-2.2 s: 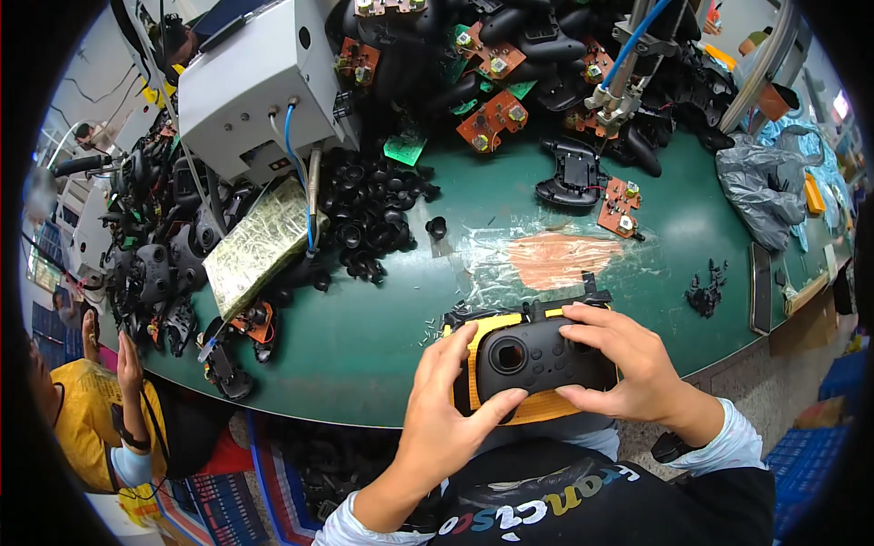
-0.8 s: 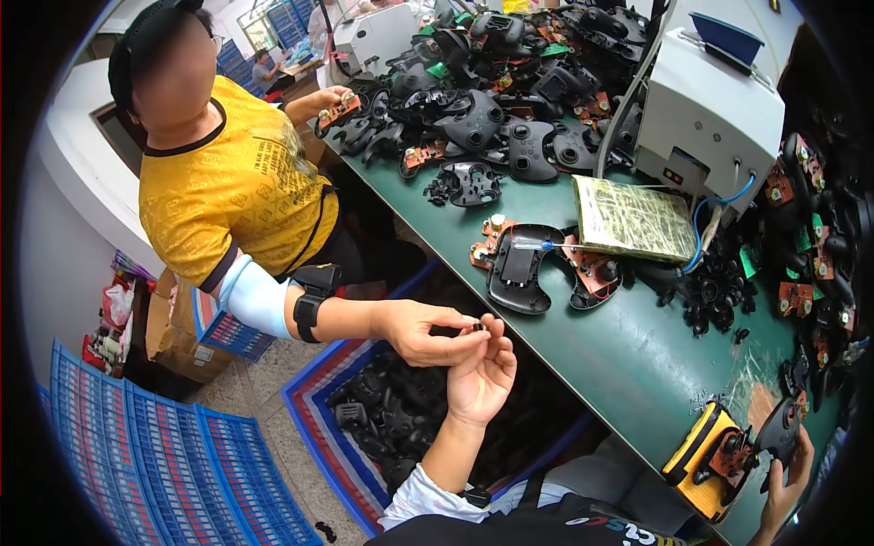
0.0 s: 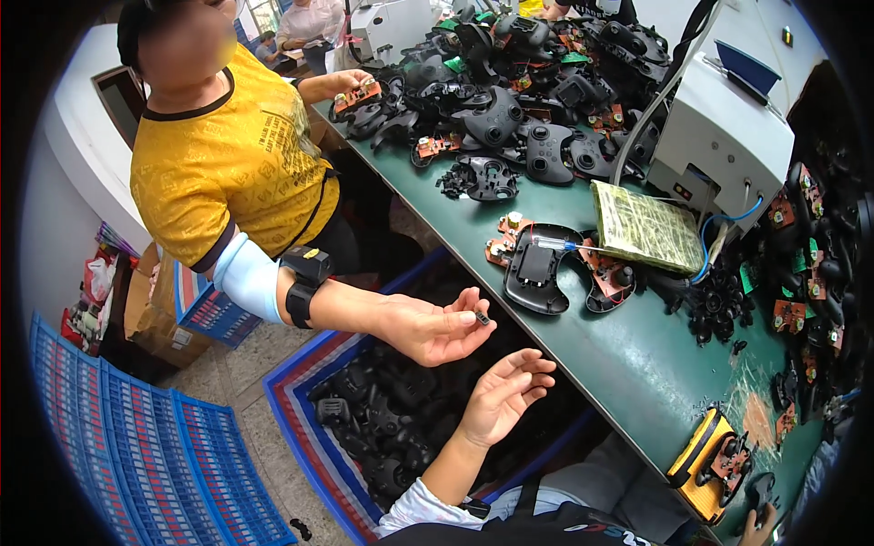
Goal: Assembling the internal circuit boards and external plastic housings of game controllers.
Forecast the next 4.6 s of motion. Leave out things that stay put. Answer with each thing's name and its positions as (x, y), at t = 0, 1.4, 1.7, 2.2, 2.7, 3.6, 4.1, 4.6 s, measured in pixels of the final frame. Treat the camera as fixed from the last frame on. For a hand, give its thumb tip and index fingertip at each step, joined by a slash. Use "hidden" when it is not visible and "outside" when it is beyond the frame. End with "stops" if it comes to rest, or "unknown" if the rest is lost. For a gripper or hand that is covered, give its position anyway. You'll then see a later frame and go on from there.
small black plastic part: (482, 318) (533, 309) (548, 301) (544, 303) (544, 288) hidden hidden hidden
left hand: (522, 377)/(536, 352) (511, 329)/(509, 304) (536, 321)/(529, 297) (533, 316)/(521, 296) (509, 335)/(510, 309) (522, 362)/(522, 351) (578, 403)/(583, 392) (626, 464)/(629, 451)
right hand: (753, 509)/(766, 503) (545, 310)/(536, 301) (561, 309)/(544, 304) (555, 299)/(550, 294) (548, 276)/(543, 270) (583, 405)/(573, 375) (671, 497)/(672, 484) (698, 524)/(700, 515)

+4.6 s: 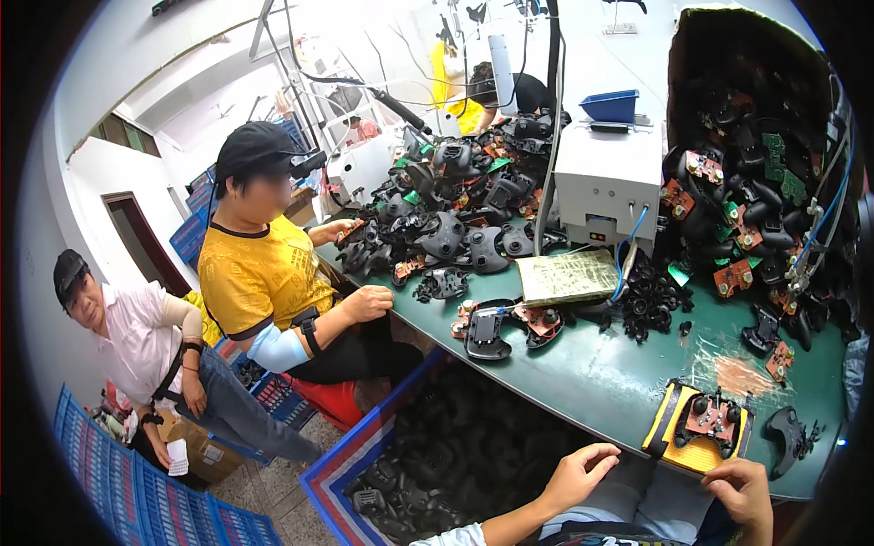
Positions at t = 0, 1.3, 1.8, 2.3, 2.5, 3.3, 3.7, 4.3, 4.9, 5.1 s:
left hand: (612, 462)/(615, 452) (611, 383)/(612, 372) (613, 384)/(615, 375) stops
right hand: (713, 487)/(710, 478) (761, 470)/(760, 464) stops

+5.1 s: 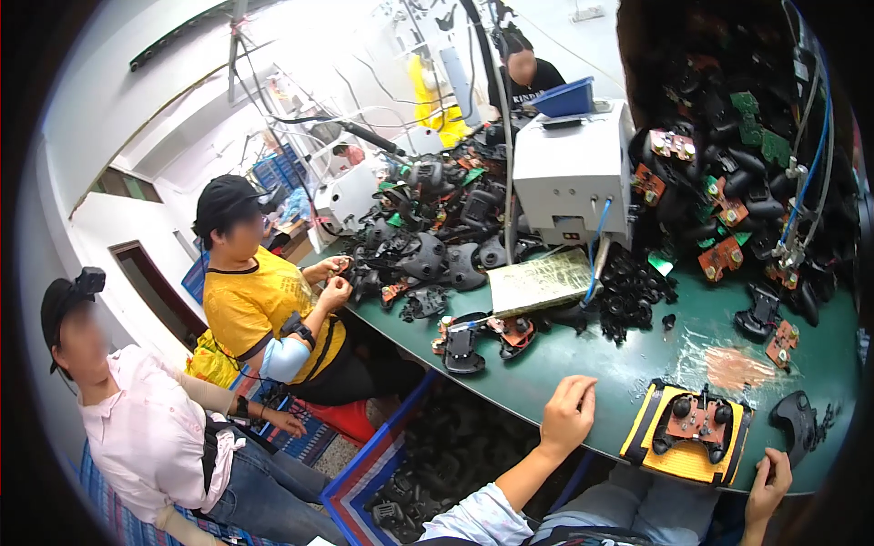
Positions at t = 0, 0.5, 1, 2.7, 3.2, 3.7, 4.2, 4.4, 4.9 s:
black controller front shell: (793, 422) (793, 422) (811, 396) (692, 421) (702, 439) (712, 443) (720, 416) (704, 400) (671, 443)
black controller back shell with circuit board: (694, 420) (694, 420) (694, 420) (691, 426) (706, 430) (711, 436) (719, 409) (707, 389) (677, 432)
left hand: (592, 389)/(593, 380) (564, 382)/(565, 369) (586, 384)/(591, 370) (666, 442)/(674, 391) (687, 447)/(695, 419) (699, 450)/(706, 422) (697, 432)/(701, 398) (677, 430)/(670, 381) (650, 453)/(658, 426)
right hand: (769, 459)/(768, 454) (794, 446)/(803, 430) (808, 426)/(830, 388) (695, 451)/(708, 406) (699, 452)/(718, 423) (716, 444)/(725, 434) (747, 432)/(767, 380) (685, 441)/(712, 388) (688, 460)/(701, 427)

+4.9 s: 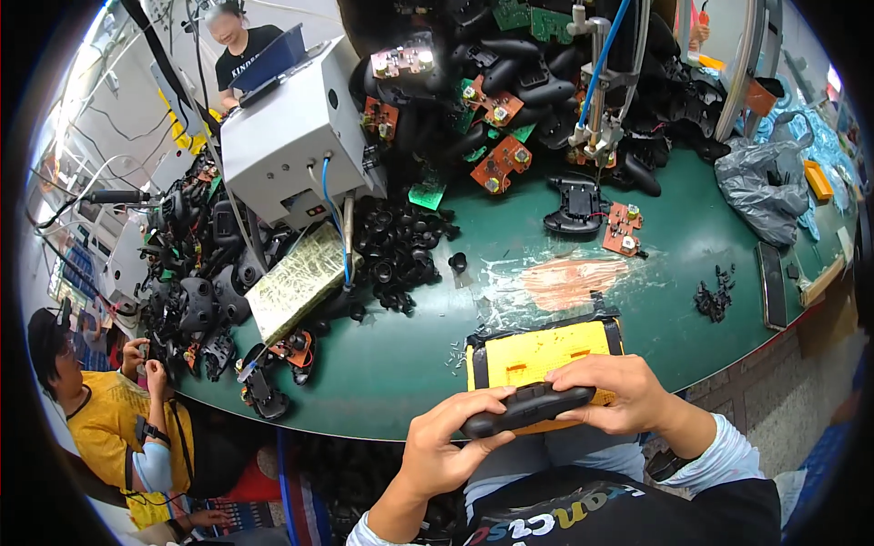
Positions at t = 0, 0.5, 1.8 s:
black controller front shell: (530, 412) (556, 373) hidden
black controller back shell with circuit board: (530, 400) (556, 361) (561, 370)
pneumatic screwdriver with blue hose: (608, 89) (608, 89) (692, 377)
left hand: (510, 434)/(500, 407) (531, 415)/(541, 394) (546, 406)/(590, 369)
right hand: (564, 417)/(558, 383) (602, 394)/(590, 375) (822, 331)/(802, 358)

